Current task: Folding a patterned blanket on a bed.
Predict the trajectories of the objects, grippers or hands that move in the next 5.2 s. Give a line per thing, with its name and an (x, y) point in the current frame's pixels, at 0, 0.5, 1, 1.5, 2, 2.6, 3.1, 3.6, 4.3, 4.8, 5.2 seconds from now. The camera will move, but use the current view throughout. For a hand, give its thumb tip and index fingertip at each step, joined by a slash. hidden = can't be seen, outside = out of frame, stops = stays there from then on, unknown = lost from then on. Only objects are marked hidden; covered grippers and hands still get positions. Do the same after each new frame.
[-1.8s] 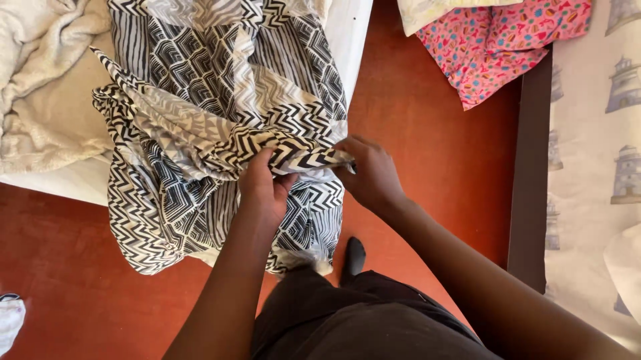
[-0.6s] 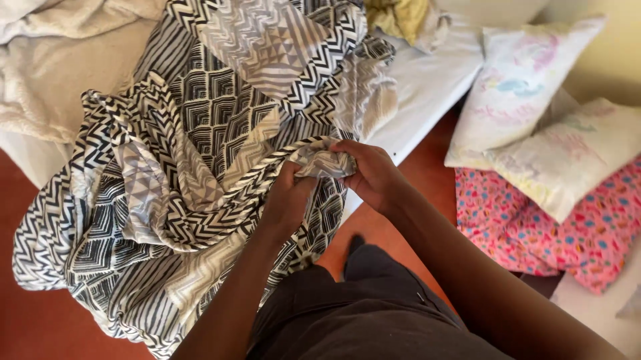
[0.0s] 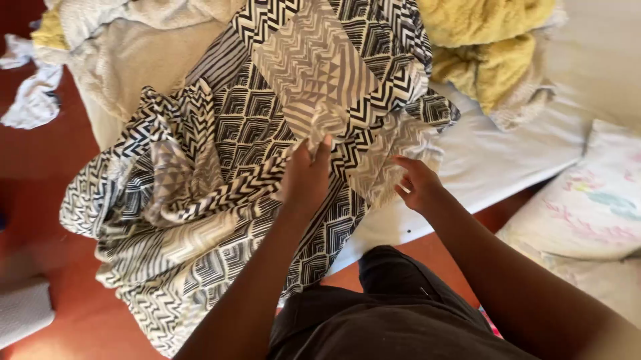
black and white patterned blanket: (250, 170) (272, 157) (285, 154) (254, 171) (234, 208) (233, 275) (256, 347) (245, 350) outside outside outside
left hand: (329, 137)/(327, 151) (345, 142)/(330, 132) (389, 174)/(376, 149) (367, 184)/(369, 172) (338, 203)/(339, 185) (389, 270)/(375, 251) (393, 355)/(434, 331) outside outside/(257, 359) outside outside
right hand: (398, 156)/(400, 157) (405, 153)/(401, 145) (406, 159)/(397, 153) (422, 154)/(406, 169) (437, 188)/(466, 179) (382, 273)/(388, 248) (412, 330)/(405, 319) (367, 335)/(372, 337) outside outside outside

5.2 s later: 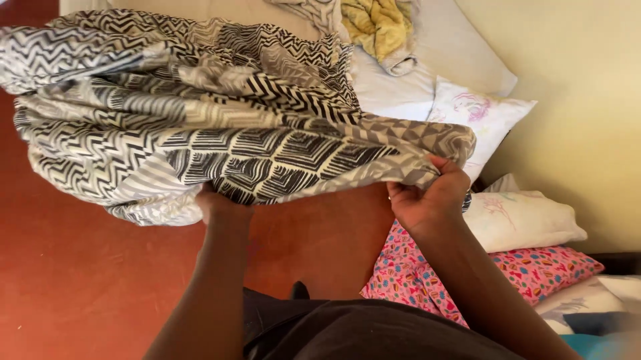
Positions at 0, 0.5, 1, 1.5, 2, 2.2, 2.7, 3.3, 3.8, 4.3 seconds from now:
black and white patterned blanket: (215, 115) (215, 143) (204, 134) (145, 100) (150, 115) (151, 120) (183, 141) (203, 197) (106, 321) outside
left hand: (204, 180)/(217, 161) (181, 205)/(158, 199) (179, 210)/(158, 205) (196, 155)/(173, 136) (167, 175)/(172, 166) (148, 204)/(177, 206) (118, 226)/(133, 209) (87, 280)/(36, 264) outside outside
right hand: (433, 157)/(420, 147) (391, 207)/(378, 197) (378, 178)/(397, 179) (239, 157)/(215, 143) (216, 157)/(216, 161) (218, 161)/(215, 153) (288, 203)/(279, 202) (319, 267)/(310, 258) outside outside/(219, 359)

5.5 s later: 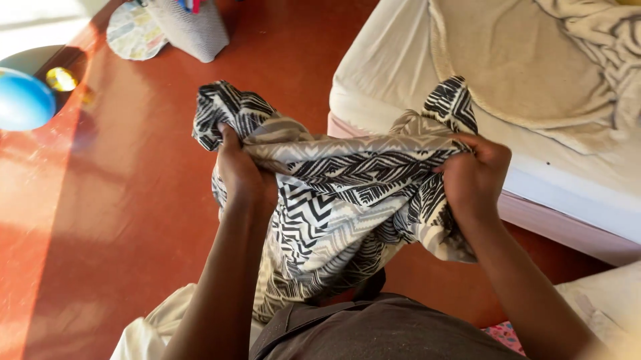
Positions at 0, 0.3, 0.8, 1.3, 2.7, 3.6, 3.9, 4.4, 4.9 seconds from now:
black and white patterned blanket: (335, 190) (347, 177) (363, 174) (387, 190) (392, 223) (401, 221) (404, 227) (390, 183) (389, 175)
left hand: (219, 130)/(247, 118) (239, 105)/(267, 97) (258, 110)/(266, 109) (303, 139)/(281, 136) (337, 178)/(343, 173) (402, 202)/(425, 185) (398, 199)/(427, 198) (334, 161)/(300, 152) (336, 190)/(306, 177)
right hand: (458, 157)/(439, 137) (461, 164)/(451, 142) (462, 192)/(452, 172) (502, 187)/(491, 172) (446, 243)/(439, 210) (476, 153)/(435, 170) (426, 180)/(418, 193) (462, 148)/(453, 145) (460, 176)/(453, 162)

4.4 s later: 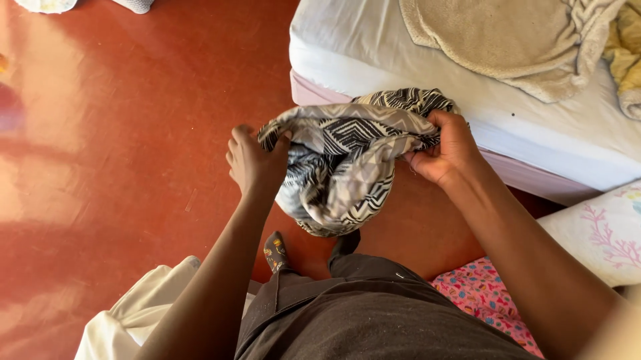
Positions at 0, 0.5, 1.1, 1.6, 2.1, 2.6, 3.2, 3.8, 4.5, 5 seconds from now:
black and white patterned blanket: (351, 160) (349, 151) (370, 162) (340, 170) (313, 200) (325, 205) (315, 215) (318, 215) (326, 209) (333, 202)
left hand: (288, 138)/(249, 131) (294, 169)/(260, 157) (281, 178)/(254, 154) (214, 183)/(197, 159) (324, 170)/(321, 129) (315, 141)/(323, 148) (359, 149)/(345, 167) (343, 170)/(343, 168) (335, 163)/(330, 179) (352, 173)/(346, 173)
right hand: (424, 117)/(415, 114) (422, 150)/(415, 133) (468, 155)/(464, 139) (443, 135)/(444, 134) (339, 152)/(334, 145) (355, 164)/(348, 165) (351, 189)/(346, 182) (362, 184)/(352, 189) (364, 184)/(369, 171) (394, 176)/(384, 157)

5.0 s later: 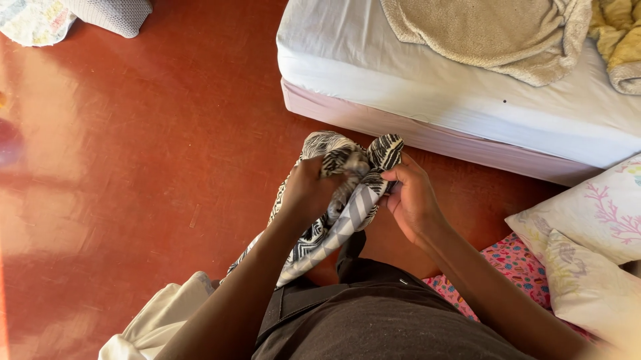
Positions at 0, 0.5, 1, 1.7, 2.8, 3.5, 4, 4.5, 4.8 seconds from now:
black and white patterned blanket: (330, 205) (324, 216) (316, 219) (322, 166) (80, 236) (147, 167) (154, 132) (143, 118) (166, 37)
left hand: (346, 174)/(341, 175) (332, 158)/(319, 183) (359, 173)/(338, 181) (282, 231)/(234, 212) outside (41, 273)/(35, 281) (96, 207)/(117, 173) (122, 140)/(147, 110) (145, 52)/(172, 19)
right hand: (388, 174)/(376, 155) (342, 189)/(342, 182) (331, 227)/(355, 184) (344, 127)/(342, 111) (135, 126)/(128, 119) (171, 82)/(161, 83) (174, 81)/(162, 70) (150, 83)/(131, 82) (217, 7)/outside

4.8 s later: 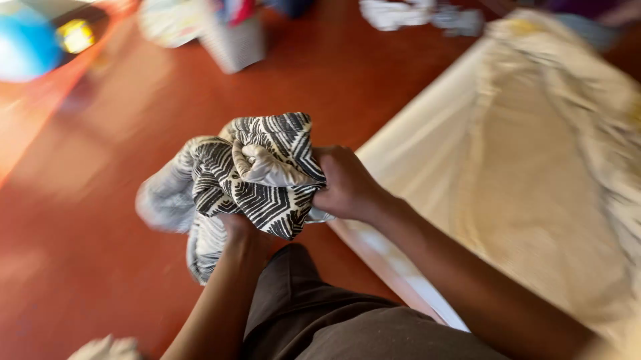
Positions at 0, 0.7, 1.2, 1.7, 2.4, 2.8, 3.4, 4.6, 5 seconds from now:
black and white patterned blanket: (245, 180) outside outside outside (601, 182) (584, 156) (570, 116) (624, 159) (615, 162)
left hand: (220, 175)/(265, 151) (593, 196)/(610, 184) (528, 168)/(527, 164) (548, 139)/(556, 131) (524, 182)/(517, 192) (501, 133)/(490, 127) (486, 95)/(481, 116) (495, 104)/(468, 118) (517, 99)/(455, 148)
right hand: (307, 188)/(305, 171) (603, 333)/(612, 336) (622, 310)/(605, 294) (618, 331)/(618, 325) (526, 188)/(524, 189) (589, 206)/(523, 178) (505, 129)/(492, 136) (554, 169)/(543, 173) (539, 176)/(528, 179)

